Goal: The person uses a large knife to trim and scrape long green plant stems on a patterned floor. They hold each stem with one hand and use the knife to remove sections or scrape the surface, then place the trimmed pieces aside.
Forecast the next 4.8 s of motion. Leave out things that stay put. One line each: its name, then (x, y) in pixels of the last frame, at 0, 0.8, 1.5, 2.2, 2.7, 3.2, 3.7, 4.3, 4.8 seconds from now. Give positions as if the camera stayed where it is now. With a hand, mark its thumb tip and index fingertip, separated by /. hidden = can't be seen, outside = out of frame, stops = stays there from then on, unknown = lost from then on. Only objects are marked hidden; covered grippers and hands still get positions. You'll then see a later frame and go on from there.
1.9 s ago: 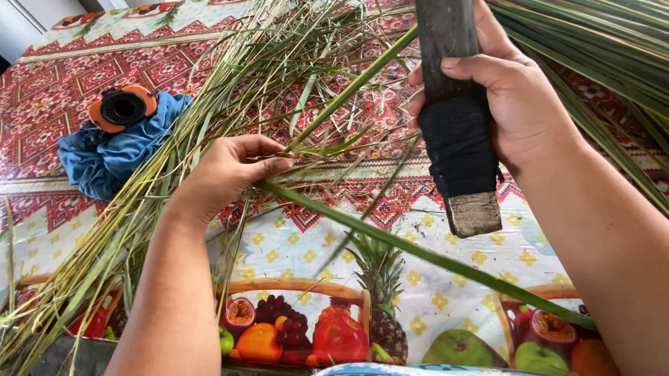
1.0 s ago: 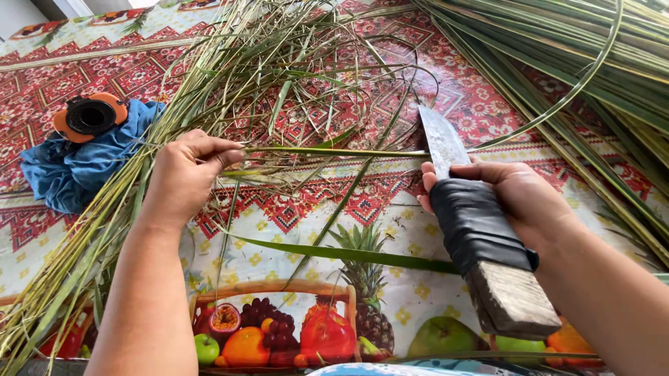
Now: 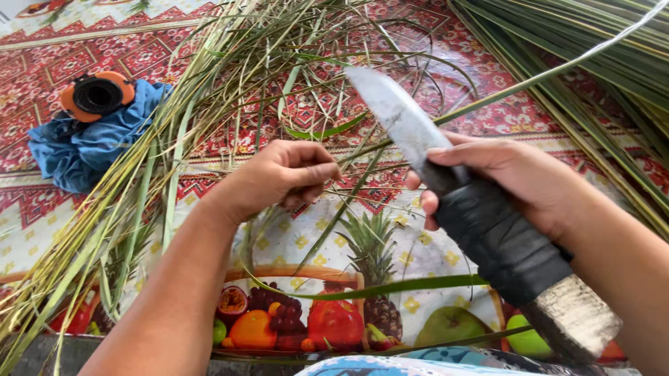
large knife with black-wrapped handle: (470, 204) (427, 237) (460, 258) (487, 206) (411, 162) (394, 175) (399, 175) (393, 175) (388, 172)
long green palm leaf stem: (486, 101) (476, 133) (563, 113) (606, 46) outside (468, 43) (474, 22) (412, 40) (411, 43)
left hand: (334, 169)/(335, 178) (311, 187)/(316, 198) (309, 200)/(328, 199) (343, 149)/(372, 126) (333, 145)/(342, 161) (329, 136)/(338, 148) (320, 135)/(329, 139) (280, 107)/(317, 130) (282, 100)/(298, 140)
right hand: (436, 153)/(414, 148) (383, 190)/(358, 187) (421, 222)/(374, 195) (448, 162)/(404, 134) (366, 130)/(353, 137) (371, 141)/(366, 117) (356, 130)/(327, 126) (357, 133)/(318, 112) (351, 132)/(312, 113)

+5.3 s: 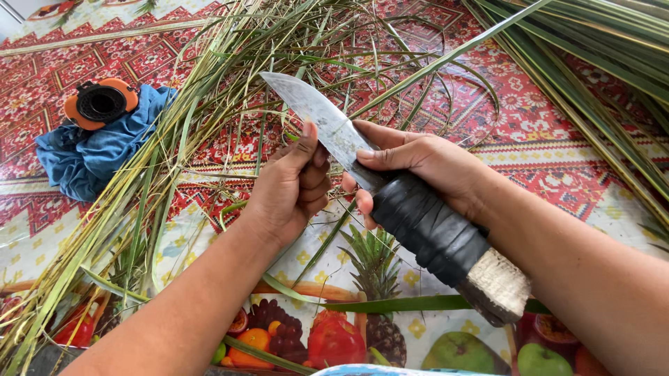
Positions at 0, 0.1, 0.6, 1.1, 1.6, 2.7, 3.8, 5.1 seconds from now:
large knife with black-wrapped handle: (397, 198) (397, 199) (405, 215) (391, 208) (400, 192) (401, 205) (408, 205) (416, 187)
long green palm leaf stem: (439, 63) (439, 62) (443, 63) (453, 67) (422, 63) (403, 71) (415, 68) (447, 56)
left hand: (306, 126)/(314, 162) (309, 125)/(317, 162) (314, 143)/(313, 156) (305, 142)/(296, 159) (314, 147)/(309, 159) (330, 150)/(338, 161) (340, 157)/(348, 152) (327, 137)/(336, 164)
right hand: (362, 151)/(334, 130) (367, 153)/(343, 131) (368, 171)/(328, 145) (358, 166)/(322, 140) (368, 152)/(341, 130) (365, 159)/(327, 143) (368, 161)/(329, 147) (380, 141)/(349, 134)

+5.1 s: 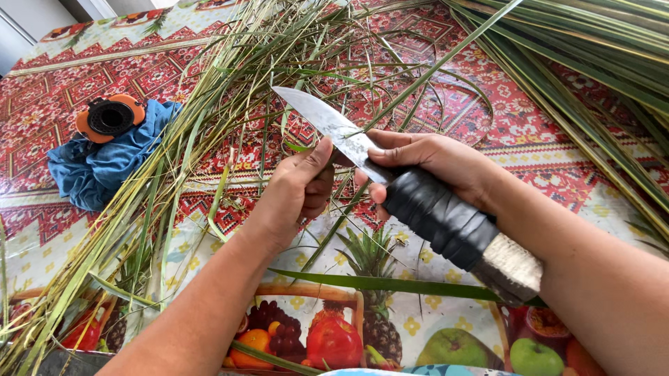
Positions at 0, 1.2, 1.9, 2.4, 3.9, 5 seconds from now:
large knife with black-wrapped handle: (410, 193) (445, 151) (463, 140) (420, 179) (483, 119) (402, 160)
long green palm leaf stem: (434, 69) (430, 89) (431, 91) (436, 82) (454, 81) (419, 83)
left hand: (323, 148)/(333, 173) (318, 145)/(307, 177) (321, 161)/(321, 169) (333, 155)/(337, 172) (324, 159)/(331, 172) (357, 137)/(361, 135)
right hand: (373, 150)/(344, 144) (420, 107)/(406, 97) (440, 97)/(432, 90) (391, 134)/(372, 134) (472, 75)/(471, 65) (409, 133)/(386, 130)

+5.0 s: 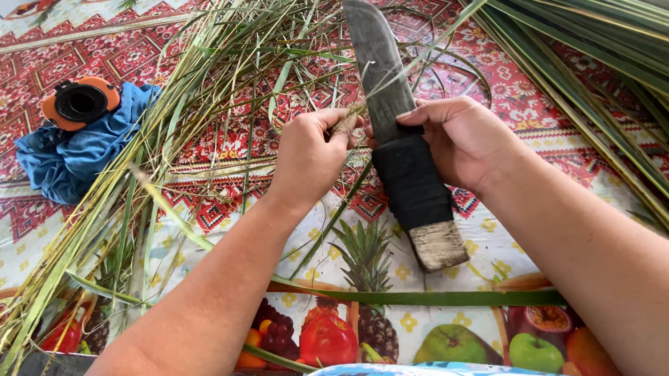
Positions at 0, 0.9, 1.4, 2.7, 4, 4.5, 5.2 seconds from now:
large knife with black-wrapped handle: (399, 144) (388, 159) (431, 114) (445, 106) (413, 134) (490, 89) (388, 172)
long green palm leaf stem: (418, 61) (422, 61) (433, 60) (448, 46) (441, 59) (464, 56) (455, 45)
left hand: (352, 120)/(357, 118) (347, 122)/(356, 129) (347, 117)/(355, 115) (311, 118)/(315, 110) (319, 117)/(321, 111) (310, 127)/(309, 123) (342, 118)/(335, 117)
right hand: (407, 115)/(382, 112) (376, 129)/(367, 151) (417, 85)/(401, 113) (440, 73)/(416, 98) (403, 106)/(397, 94) (484, 61)/(468, 76) (372, 131)/(357, 150)

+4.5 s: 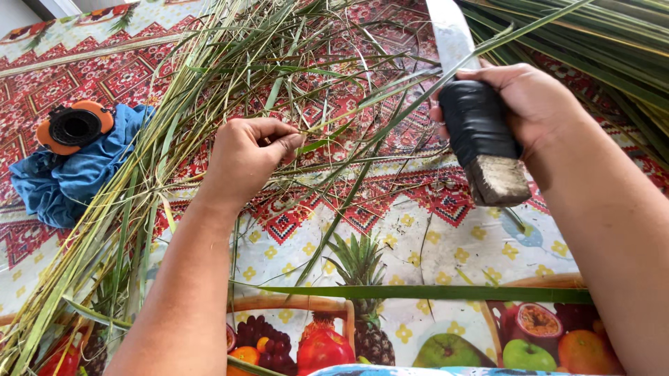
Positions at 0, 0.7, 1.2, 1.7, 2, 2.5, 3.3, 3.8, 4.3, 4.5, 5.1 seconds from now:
large knife with black-wrapped handle: (470, 99) (376, 182) (408, 134) (489, 78) (487, 78) (419, 134) (376, 185) (425, 123) (452, 104) (472, 92) (432, 120)
long green palm leaf stem: (444, 69) (434, 60) (427, 60) (444, 59) (429, 53) (447, 57) (439, 56) (431, 54) (427, 57) (417, 61) (432, 65)
left hand: (298, 140)/(297, 136) (329, 131)/(322, 130) (320, 128)/(320, 116) (301, 126)/(298, 120) (303, 126)/(299, 119) (316, 124)/(312, 128) (318, 128)/(320, 134) (305, 118)/(302, 120) (284, 121)/(282, 125) (270, 124)/(270, 129) (275, 131)/(275, 128)
right hand: (464, 73)/(450, 88) (359, 143)/(346, 162) (397, 100)/(391, 111) (494, 46)/(469, 54) (486, 47)/(458, 67) (412, 108)/(396, 117) (359, 154)/(334, 132) (414, 97)/(402, 100) (445, 78)/(435, 65) (471, 65)/(450, 69) (426, 100)/(412, 87)

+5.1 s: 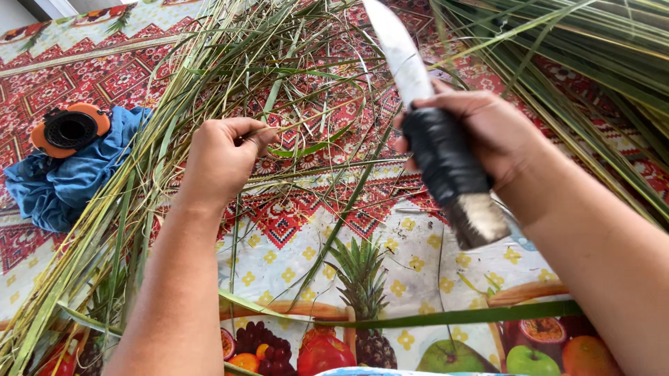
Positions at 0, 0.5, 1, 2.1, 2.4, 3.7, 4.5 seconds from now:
large knife with black-wrapped handle: (429, 123) (386, 158) (438, 122) (481, 100) (458, 115) (451, 139) (519, 110)
long green palm leaf stem: (429, 68) (454, 78) (455, 59) (466, 49) (479, 43) (497, 58) (481, 86)
left hand: (272, 133)/(272, 130) (301, 129)/(300, 120) (276, 132)/(276, 130) (315, 120)/(309, 91) (363, 111)/(364, 118) (329, 122)/(332, 121) (270, 167)/(273, 177)
right hand: (422, 103)/(409, 89) (374, 130)/(360, 134) (428, 93)/(422, 60) (473, 78)/(466, 50) (447, 91)/(438, 66) (453, 112)/(457, 90) (523, 80)/(503, 90)

